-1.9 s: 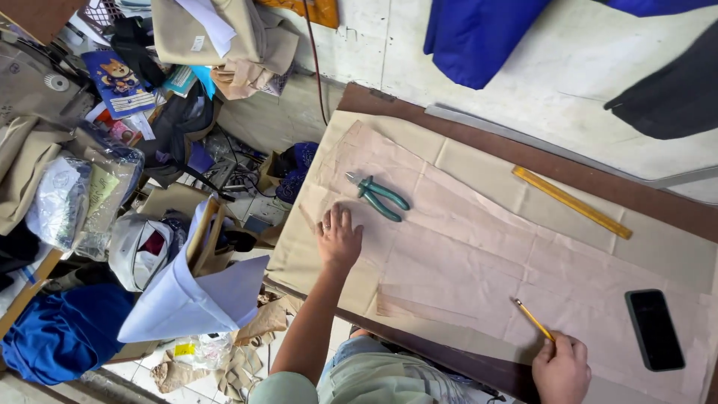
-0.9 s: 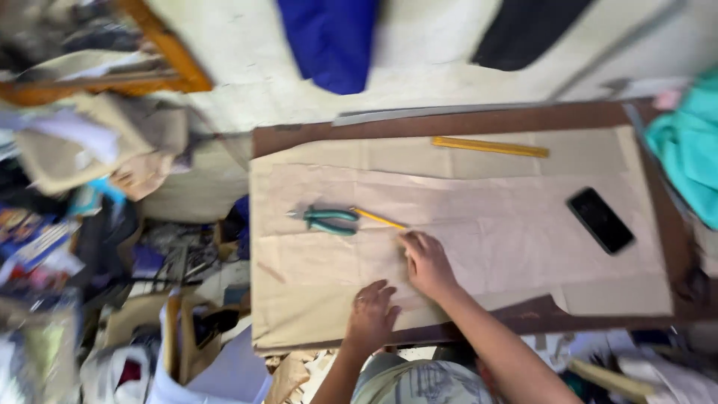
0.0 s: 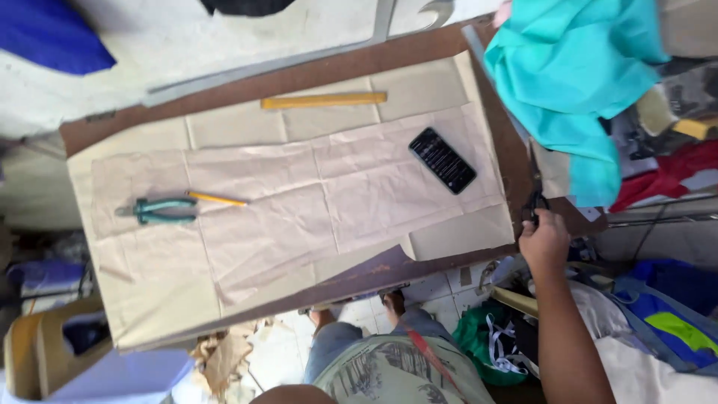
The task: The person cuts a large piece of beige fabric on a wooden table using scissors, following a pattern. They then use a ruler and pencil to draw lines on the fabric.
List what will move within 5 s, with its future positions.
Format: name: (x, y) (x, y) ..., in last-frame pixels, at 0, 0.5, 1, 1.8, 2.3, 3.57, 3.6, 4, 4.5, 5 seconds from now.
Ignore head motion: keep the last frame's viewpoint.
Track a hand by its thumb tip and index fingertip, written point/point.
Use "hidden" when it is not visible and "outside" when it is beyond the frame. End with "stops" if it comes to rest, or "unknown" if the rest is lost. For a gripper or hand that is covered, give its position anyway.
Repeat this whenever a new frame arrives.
black tailor's scissors: (536, 193) (550, 195) (390, 309) (227, 361) (183, 385) (115, 388) (115, 389) (118, 378) (115, 372) (108, 365)
large beige fabric: (294, 200) (294, 200) (294, 200) (282, 186) (278, 196) (264, 219) stops
right hand: (527, 220)/(538, 210) (547, 204)/(555, 213) (408, 305)/(412, 289) (230, 386)/(247, 380) (175, 403)/(193, 402) outside outside (107, 397)/outside (103, 392)/outside (96, 381)/(106, 397)

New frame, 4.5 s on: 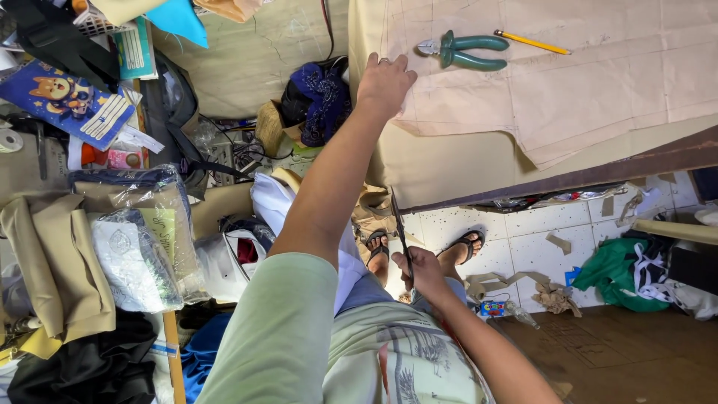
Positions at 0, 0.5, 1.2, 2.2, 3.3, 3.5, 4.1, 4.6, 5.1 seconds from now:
black tailor's scissors: (402, 236) (397, 226) (391, 215) (388, 201) (384, 189) (386, 186) (384, 182) (385, 176) (384, 167)
left hand: (392, 97)/(408, 78) (390, 96)/(407, 78) (389, 100)/(406, 76) (394, 112)/(404, 82) (392, 113)/(404, 85) (415, 102)/(420, 82) (397, 110)/(409, 90) (393, 109)/(408, 90) (389, 85)/(408, 84)
right hand: (392, 254)/(402, 270) (388, 242)/(400, 259) (378, 227)/(387, 243) (373, 216)/(377, 233) (369, 200)/(375, 217) (369, 198)/(374, 218) (370, 196)/(376, 213) (372, 185)/(374, 204) (371, 178)/(376, 198)

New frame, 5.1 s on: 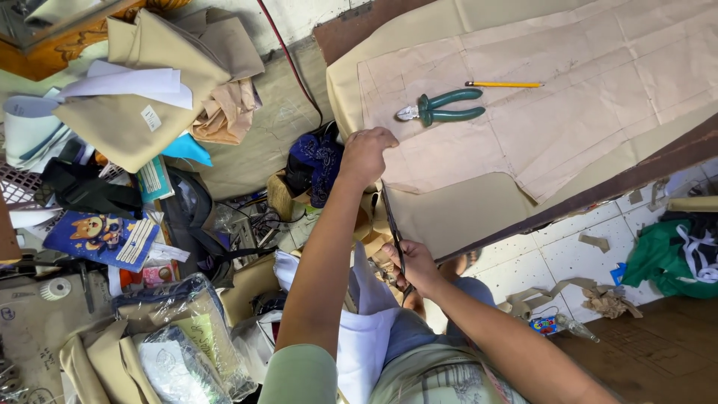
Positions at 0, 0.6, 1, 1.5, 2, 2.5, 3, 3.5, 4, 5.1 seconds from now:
black tailor's scissors: (394, 231) (390, 218) (387, 206) (382, 188) (379, 174) (376, 168) (371, 160) (368, 146) (364, 137) (362, 96)
large beige fabric: (527, 112) (519, 103) (526, 97) (525, 98) (524, 97) (522, 95) (523, 97) (526, 100) (525, 103) (528, 105)
beige fabric offcut strip: hidden (356, 153) (356, 154) (353, 148) (352, 148) (351, 149) (351, 149) (351, 146) (349, 142) (351, 140)
left hand: (380, 154)/(398, 148) (368, 194)/(367, 186) (376, 195)/(374, 189) (377, 193)/(375, 188) (379, 194)/(375, 190) (378, 195)/(376, 190) (373, 205)/(375, 197) (376, 204)/(376, 199) (381, 199)/(379, 196) (381, 197)/(377, 192)
right hand: (383, 246)/(393, 263) (381, 228)/(388, 247) (380, 219)/(388, 240) (377, 198)/(384, 221) (372, 186)/(382, 208) (370, 182)/(380, 203) (359, 174)/(366, 195) (356, 157)/(360, 181) (351, 144)/(357, 169) (354, 98)/(360, 130)

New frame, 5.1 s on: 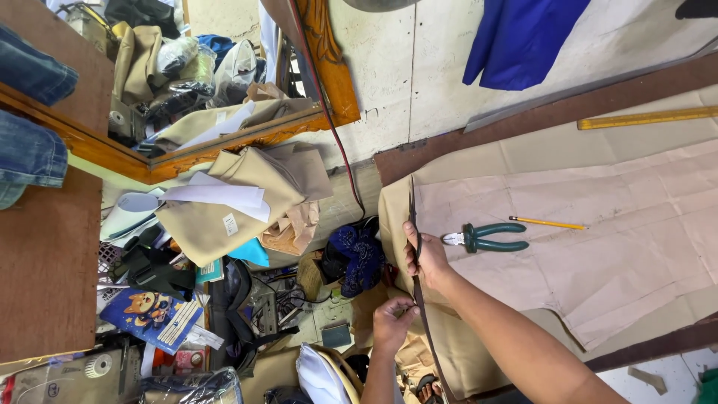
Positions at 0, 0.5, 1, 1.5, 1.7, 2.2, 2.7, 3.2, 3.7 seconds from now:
black tailor's scissors: (413, 220) (415, 214) (414, 208) (412, 212) (413, 199) (415, 211) (550, 392) outside outside
large beige fabric: (567, 238) (572, 240) (574, 236) (571, 236) (570, 236) (607, 225) stops
beige fabric offcut strip: (396, 252) (398, 252) (396, 250) (392, 248) (392, 248) (387, 255) (382, 298) (378, 341) (378, 341)
left hand: (418, 309)/(415, 304) (419, 308)/(416, 304) (420, 306)/(417, 304) (417, 301)/(413, 297) (417, 301)/(413, 297) (387, 299)/(390, 293) (408, 282)/(397, 271) (475, 282)/(450, 254) (653, 332)/(620, 301)
right hand: (405, 221)/(407, 249) (407, 217)/(415, 242) (409, 203)/(412, 233) (405, 203)/(410, 237) (404, 190)/(410, 223) (408, 221)/(412, 247) outside outside outside

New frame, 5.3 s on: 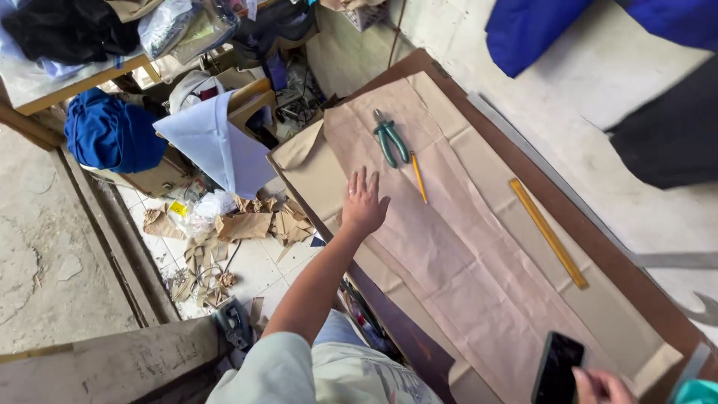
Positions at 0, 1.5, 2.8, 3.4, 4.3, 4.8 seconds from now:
pinkish paper trouser pattern: (451, 249) (387, 127) (574, 398) stops
large beige fabric: (466, 247) (412, 166) (524, 325) stops
left hand: (388, 197)/(376, 173) (349, 143)/(339, 116) (497, 383)/(507, 364) outside outside outside
right hand: (581, 370)/(585, 376) (405, 93)/(399, 79) outside (534, 380)/(585, 391) outside outside

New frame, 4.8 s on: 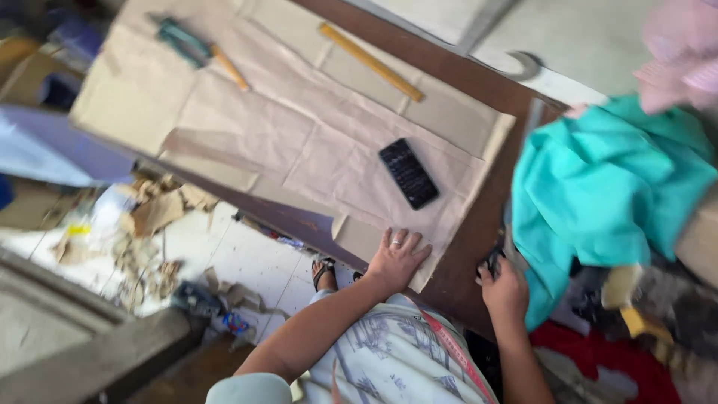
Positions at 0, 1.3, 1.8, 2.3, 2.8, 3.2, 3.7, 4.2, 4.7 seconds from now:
black tailor's scissors: (496, 249) (474, 284) (470, 282) (472, 281) (474, 281) (468, 274) (463, 267) (459, 263) (450, 259)
left hand: (420, 267)/(429, 249) (432, 269)/(423, 247) (432, 269)/(422, 246) (432, 270)/(422, 247) (432, 270)/(420, 245) (432, 271)/(418, 242) (433, 270)/(415, 241) (433, 269)/(416, 241) (433, 271)/(403, 249)
right hand: (483, 269)/(500, 259) (479, 300)/(495, 304) (475, 299)/(489, 304) (478, 299)/(489, 304) (477, 297)/(498, 301) (475, 292)/(484, 297) (468, 280)/(491, 285) (468, 280)/(489, 281) (457, 279)/(478, 281)

